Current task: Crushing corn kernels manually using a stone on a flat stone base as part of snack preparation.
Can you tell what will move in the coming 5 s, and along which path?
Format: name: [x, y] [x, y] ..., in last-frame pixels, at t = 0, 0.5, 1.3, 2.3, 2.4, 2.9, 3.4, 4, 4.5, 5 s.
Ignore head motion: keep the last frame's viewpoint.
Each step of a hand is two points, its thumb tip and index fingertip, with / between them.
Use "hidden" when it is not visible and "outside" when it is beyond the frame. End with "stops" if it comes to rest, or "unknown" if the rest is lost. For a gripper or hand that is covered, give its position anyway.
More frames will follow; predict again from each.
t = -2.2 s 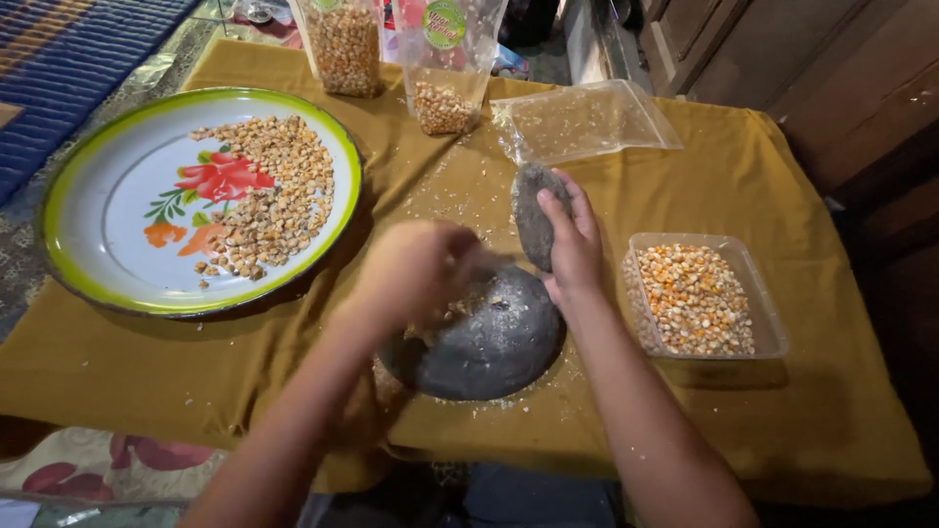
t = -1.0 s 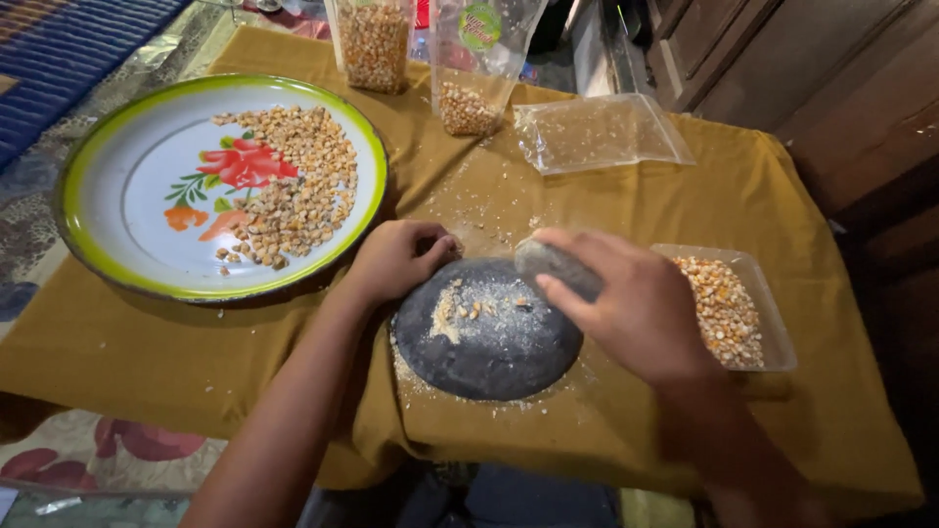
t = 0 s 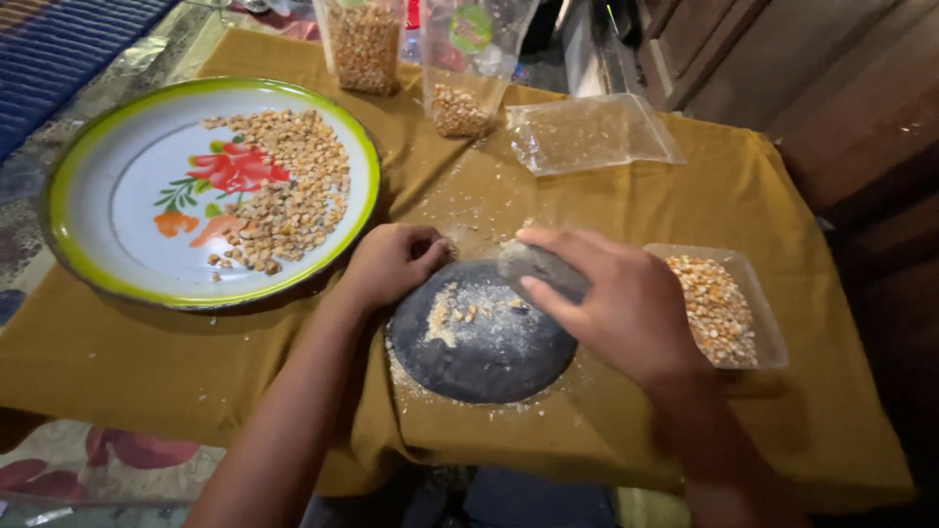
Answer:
small grey oval pounding stone: [541, 273] [546, 276] [545, 263] [538, 213] [531, 218] [525, 222] stops
left hand: [451, 245]/[448, 251] [450, 245]/[445, 253] [452, 243]/[444, 254] [451, 245]/[444, 255] [449, 245]/[444, 257] [472, 259]/[481, 253] [512, 312]/[502, 308] [284, 230]/[297, 219] [260, 223]/[280, 192] [478, 332]/[471, 317]
right hand: [529, 284]/[519, 237] [532, 293]/[524, 247] [533, 278]/[523, 234] [536, 196]/[549, 172] [526, 205]/[540, 176] [526, 206]/[545, 165] [521, 207]/[544, 165] [521, 208]/[541, 168] [520, 207]/[535, 179] [519, 214]/[532, 184]

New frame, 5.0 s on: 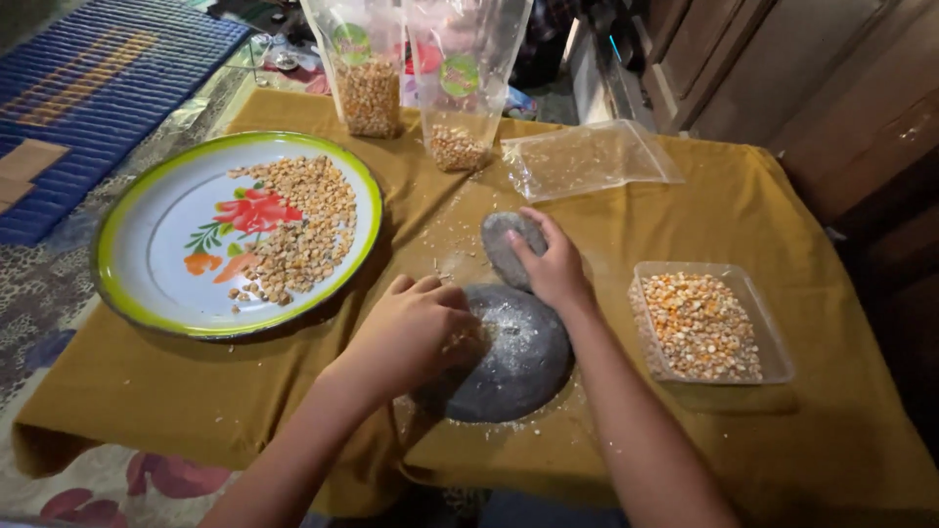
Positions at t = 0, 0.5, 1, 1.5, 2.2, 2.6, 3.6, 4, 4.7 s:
small grey oval pounding stone: [512, 248] [508, 248] [510, 249] [510, 249] [534, 239] [541, 300] [518, 310] [513, 309] [531, 236]
left hand: [470, 353]/[464, 338] [488, 355]/[476, 339] [472, 336]/[473, 327] [505, 349]/[495, 348] [448, 267]/[454, 250] [451, 267]/[455, 259] stops
right hand: [510, 240]/[523, 210] [506, 238]/[515, 211] [507, 240]/[516, 213] [506, 235]/[515, 211] [525, 235]/[543, 202] [528, 315]/[520, 275] [512, 328]/[492, 296] [504, 325]/[486, 298] [515, 229]/[523, 191]

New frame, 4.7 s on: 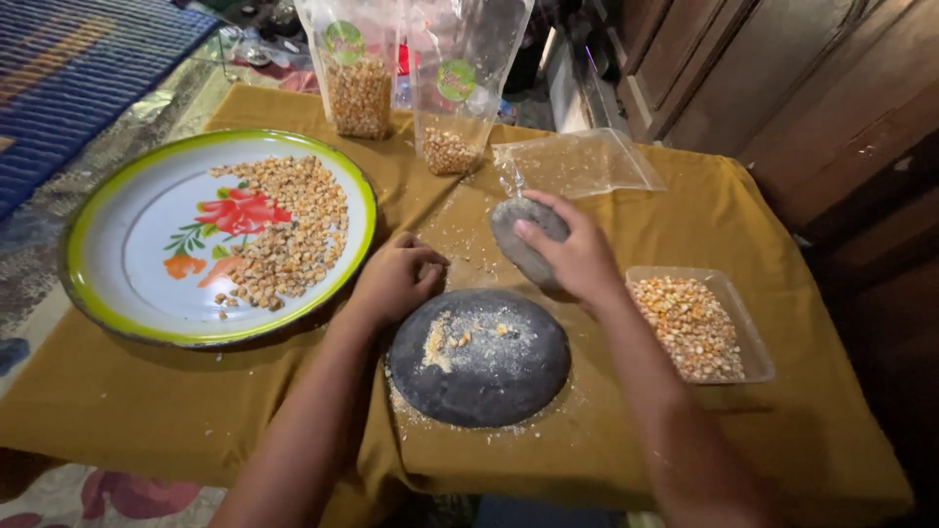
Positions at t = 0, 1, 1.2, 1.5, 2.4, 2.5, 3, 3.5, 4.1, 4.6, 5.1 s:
small grey oval pounding stone: [530, 241] [512, 246] [512, 245] [513, 245] [513, 247] [512, 248] [511, 248] [509, 247] [510, 247] [525, 243] [518, 315]
left hand: [440, 270]/[444, 265] [493, 323]/[505, 312] [499, 331]/[497, 320] [499, 334]/[500, 323] [289, 282]/[291, 276] [257, 294]/[266, 290] [393, 316]/[405, 303] [474, 335]/[468, 338] [466, 292]/[469, 291] [446, 269]/[449, 271] [445, 266]/[448, 270]
right hand: [514, 234]/[522, 196] [507, 236]/[519, 207] [506, 236]/[518, 206] [506, 236]/[518, 206] [507, 235]/[515, 208] [507, 234]/[514, 209] [503, 238]/[514, 208] [502, 237]/[512, 208] [502, 238]/[512, 207] [509, 243]/[522, 201] [510, 332]/[495, 295]

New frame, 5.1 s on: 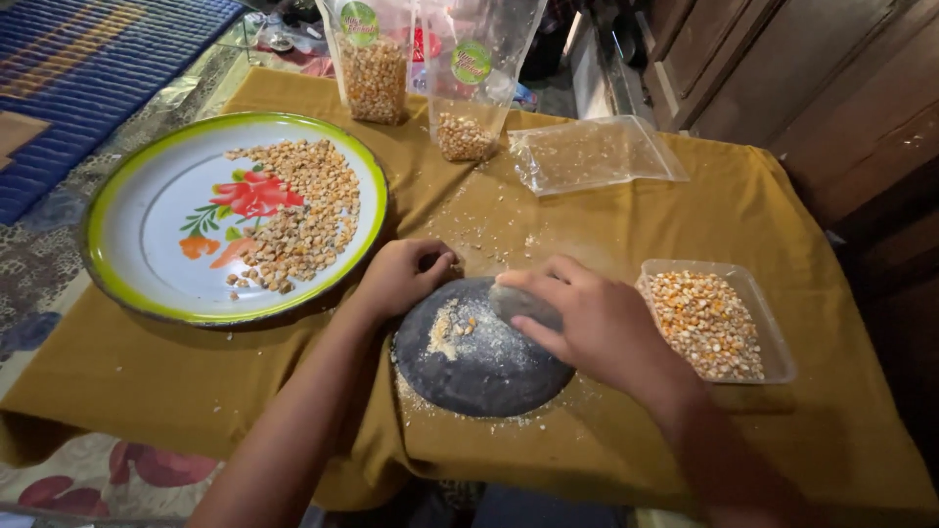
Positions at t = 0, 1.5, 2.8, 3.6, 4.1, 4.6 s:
small grey oval pounding stone: [527, 307] [514, 296] [526, 287] [534, 229] stops
left hand: [455, 255]/[458, 260] [457, 260]/[459, 262] [457, 258]/[460, 262] [476, 295]/[480, 290] [500, 333]/[494, 329] [496, 334]/[495, 323]
right hand: [517, 323]/[503, 285] [509, 318]/[488, 279] [515, 307]/[503, 263] [524, 224]/[539, 190] [520, 227]/[531, 194] [519, 226]/[530, 194]

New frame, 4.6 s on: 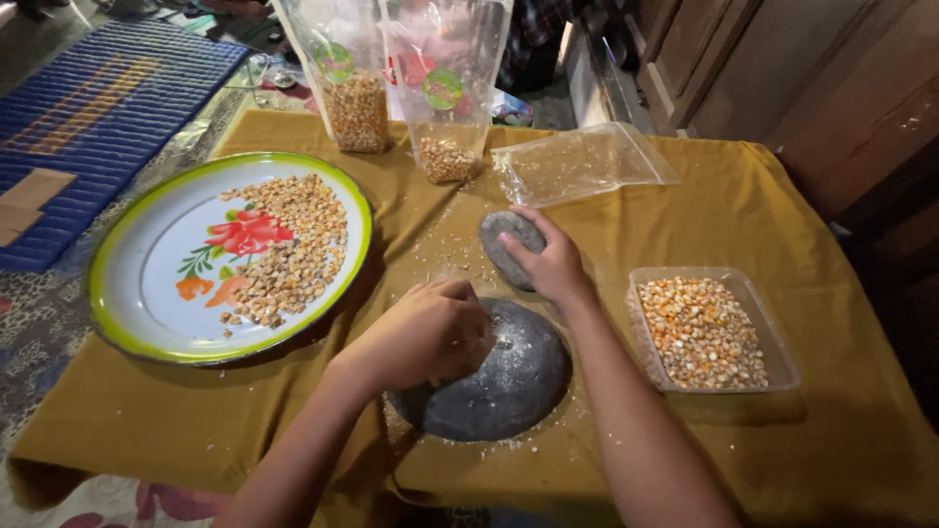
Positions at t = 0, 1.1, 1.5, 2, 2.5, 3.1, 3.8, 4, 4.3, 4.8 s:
small grey oval pounding stone: [512, 248] [511, 249] [512, 250] [512, 250] [509, 249] [515, 250] [494, 332] [496, 328] [499, 320] [488, 324]
left hand: [478, 355]/[478, 343] [320, 301]/[338, 277] [467, 358]/[457, 353] [497, 352]/[489, 345] [441, 285]/[436, 281] stops
right hand: [501, 243]/[511, 210] [498, 243]/[510, 209] [500, 242]/[510, 210] [498, 242]/[508, 209] [497, 245]/[506, 210] [500, 251]/[507, 211] [485, 346]/[469, 310] [492, 344]/[469, 307] [482, 342]/[485, 308] [479, 345]/[465, 315]

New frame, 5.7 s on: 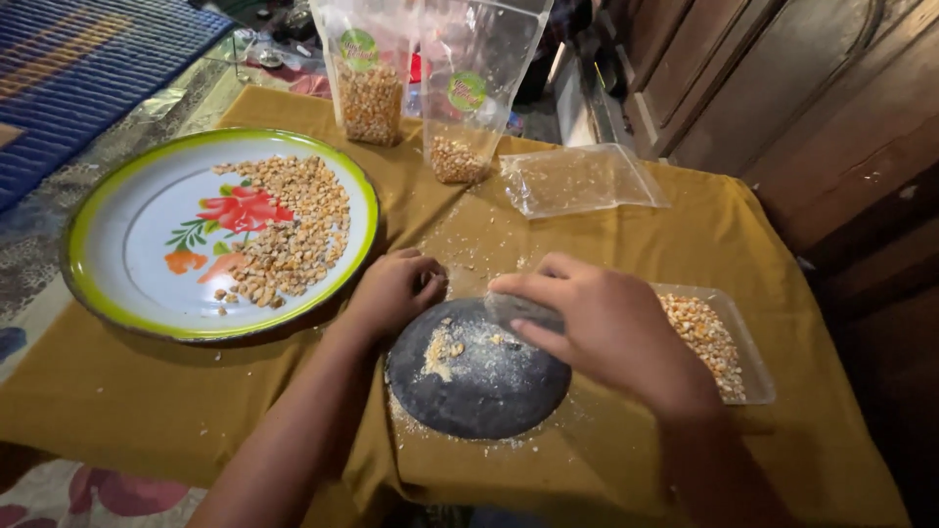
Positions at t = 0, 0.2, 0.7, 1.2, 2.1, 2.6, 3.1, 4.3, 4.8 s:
small grey oval pounding stone: [524, 312] [513, 325] [513, 325] [515, 329] [542, 323] [528, 292] [537, 287] [514, 271] [511, 271]
left hand: [444, 281]/[440, 277] [443, 281]/[441, 277] [444, 280]/[440, 279] [445, 281]/[442, 278] [446, 281]/[441, 279] [445, 280]/[441, 278] [446, 282]/[441, 279] [489, 360]/[482, 354] [478, 365]/[466, 371]
right hand: [519, 327]/[494, 292] [504, 339]/[484, 309] [505, 339]/[484, 306] [504, 337]/[485, 303] [519, 323]/[501, 287] [520, 278]/[499, 252] [529, 251]/[503, 250] [522, 239]/[508, 232] [519, 241]/[505, 233]

